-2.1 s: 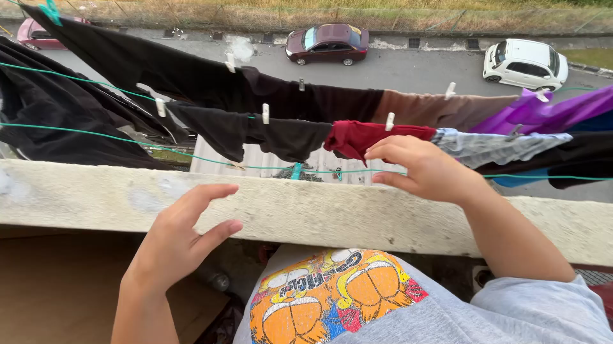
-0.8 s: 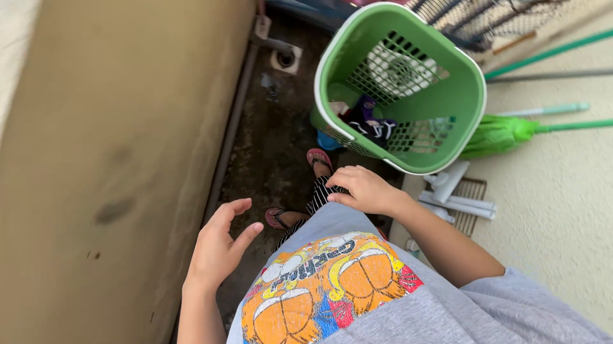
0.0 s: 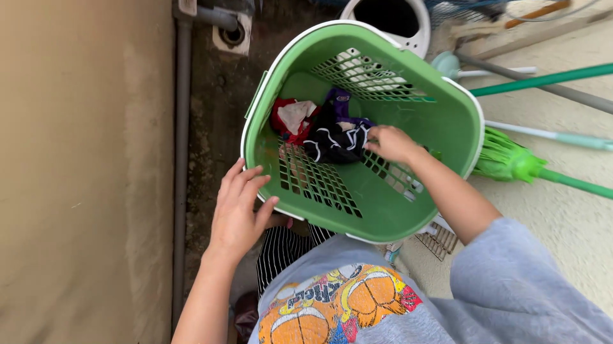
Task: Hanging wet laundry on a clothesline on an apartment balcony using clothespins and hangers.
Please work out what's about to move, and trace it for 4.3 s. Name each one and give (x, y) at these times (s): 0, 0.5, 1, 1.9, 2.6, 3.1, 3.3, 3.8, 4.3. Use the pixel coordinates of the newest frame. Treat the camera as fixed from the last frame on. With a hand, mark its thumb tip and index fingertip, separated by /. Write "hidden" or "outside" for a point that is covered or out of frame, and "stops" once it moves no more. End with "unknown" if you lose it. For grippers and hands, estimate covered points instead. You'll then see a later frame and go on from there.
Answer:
green laundry basket: (362, 134) (354, 105) (353, 108) (331, 241) stops
black underwear with lettered waistband: (335, 140) (335, 141) (343, 143) (186, 250) outside outside outside outside outside
left hand: (274, 200)/(266, 177) (279, 182)/(280, 169) (279, 175)/(280, 161) (151, 281)/(135, 272) outside outside outside outside outside
right hand: (366, 148)/(369, 140) (317, 128)/(311, 124) (350, 134)/(345, 127) (261, 187)/(259, 181) outside outside outside outside outside

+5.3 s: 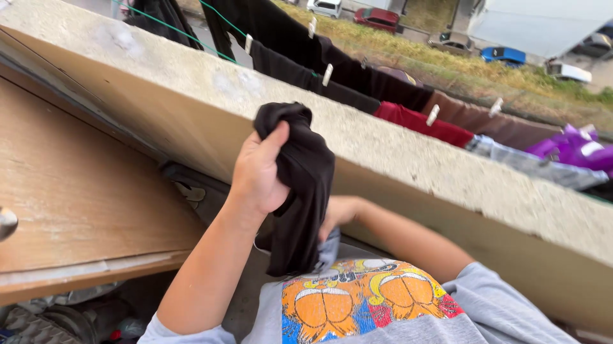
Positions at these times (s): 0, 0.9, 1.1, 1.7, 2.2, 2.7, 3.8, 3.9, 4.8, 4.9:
black underwear with lettered waistband: (299, 186) outside outside (199, 20) (199, 21) (206, 14) (219, 42) (219, 41) (209, 27) (207, 18)
white clothespin: hidden hidden hidden hidden (251, 36) (216, 4) (233, 21) (229, 12) (219, 10) (219, 10)
left hand: (283, 128)/(296, 121) outside outside outside (213, 3)/outside outside/(219, 2) (220, 37)/(223, 35) (218, 27)/(219, 28) (211, 15)/(218, 6) (206, 12)/outside
right hand: (324, 243)/(295, 225) outside outside (248, 56)/(241, 38) (246, 48)/(255, 39) (217, 21)/(219, 16) (231, 25)/(237, 30) (229, 16)/(234, 19) (228, 23)/(238, 8) (236, 24)/(243, 16)

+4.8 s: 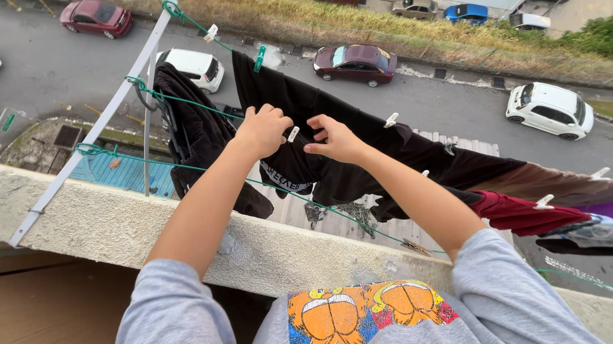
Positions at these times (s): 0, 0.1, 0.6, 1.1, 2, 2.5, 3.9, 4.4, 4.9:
black underwear with lettered waistband: (289, 164) (295, 165) (314, 176) stops
left hand: (281, 142)/(287, 127) (284, 150)/(289, 130) (394, 309)/(406, 266) outside outside outside outside outside outside
right hand: (307, 150)/(310, 123) (326, 160)/(327, 141) (518, 296)/(524, 271) outside outside outside outside outside outside

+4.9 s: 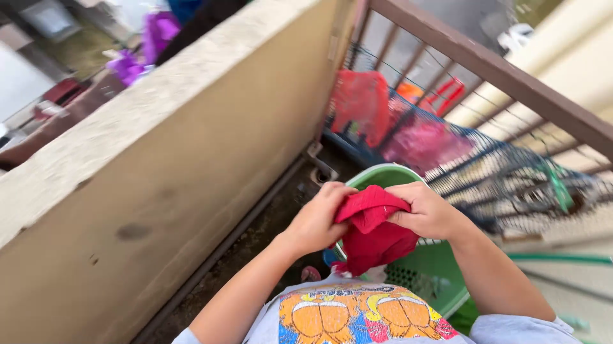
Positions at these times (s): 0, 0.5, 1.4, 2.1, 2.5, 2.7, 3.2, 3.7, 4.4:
red boxer shorts: (375, 227) (200, 213) outside outside outside outside (1, 328) outside outside
left hand: (348, 231)/(356, 195) (49, 275)/(54, 249) outside outside outside outside outside outside outside
right hand: (383, 219)/(375, 209) (288, 170)/(246, 154) (103, 268)/(81, 266) (4, 283)/outside (64, 304)/(57, 288) (117, 285)/(116, 274) (87, 239)/(82, 231) outside outside

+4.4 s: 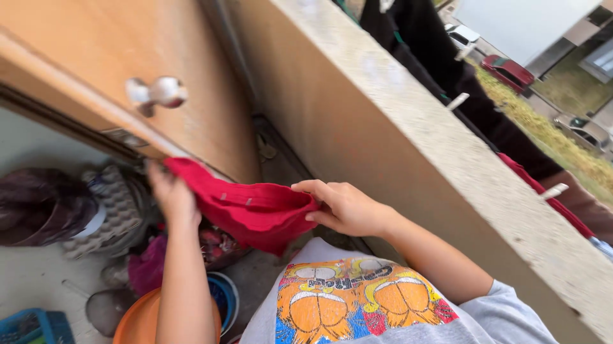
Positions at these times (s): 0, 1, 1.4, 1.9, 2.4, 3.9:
red boxer shorts: (251, 210) (253, 207) (277, 202) (291, 216) (289, 212) (298, 215)
wooden door with metal knob: (158, 76) (242, 61) (240, 49) stops
gray plastic bag: hidden (235, 129) (254, 116) (285, 140) (275, 148) (278, 131)
left hand: (182, 162)/(156, 152) (258, 180)/(252, 151) (284, 201)/(281, 167) (294, 212)/(304, 188) (292, 211)/(298, 193) (297, 208)/(305, 186)
right hand: (309, 218)/(297, 188) (273, 129)/(286, 111) (284, 157)/(276, 149) (313, 179)/(314, 178) (305, 181)/(303, 169) (288, 167)/(285, 156)

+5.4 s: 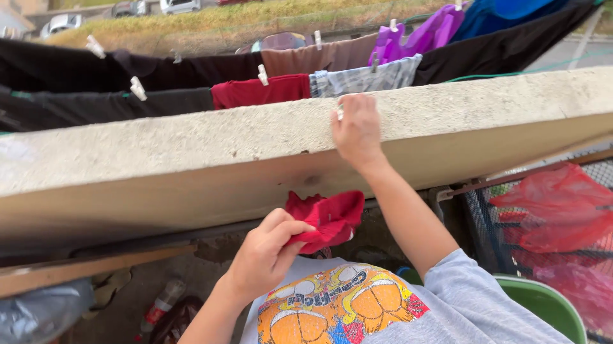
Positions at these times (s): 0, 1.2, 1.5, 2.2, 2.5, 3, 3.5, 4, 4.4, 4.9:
red boxer shorts: (326, 218) (327, 202) (362, 209) (551, 219) outside outside outside (606, 41) (572, 40) (591, 36)
white clothespin: (339, 114) (372, 117) (377, 118) (377, 118) (377, 118) hidden hidden hidden hidden hidden
teal clothespin: hidden (385, 98) (444, 146) outside outside outside outside outside (607, 50) outside
left hand: (300, 240)/(307, 227) (320, 218)/(329, 209) (362, 210)/(370, 204) (549, 172)/(557, 165) outside outside outside (534, 53)/(526, 54) (562, 25)/(563, 7) (593, 30)/(611, 7)
right hand: (332, 113)/(341, 103) (364, 121)/(377, 108) (451, 141)/(439, 143) outside outside outside/(591, 146) outside outside (591, 66)/(597, 50) outside/(601, 17)

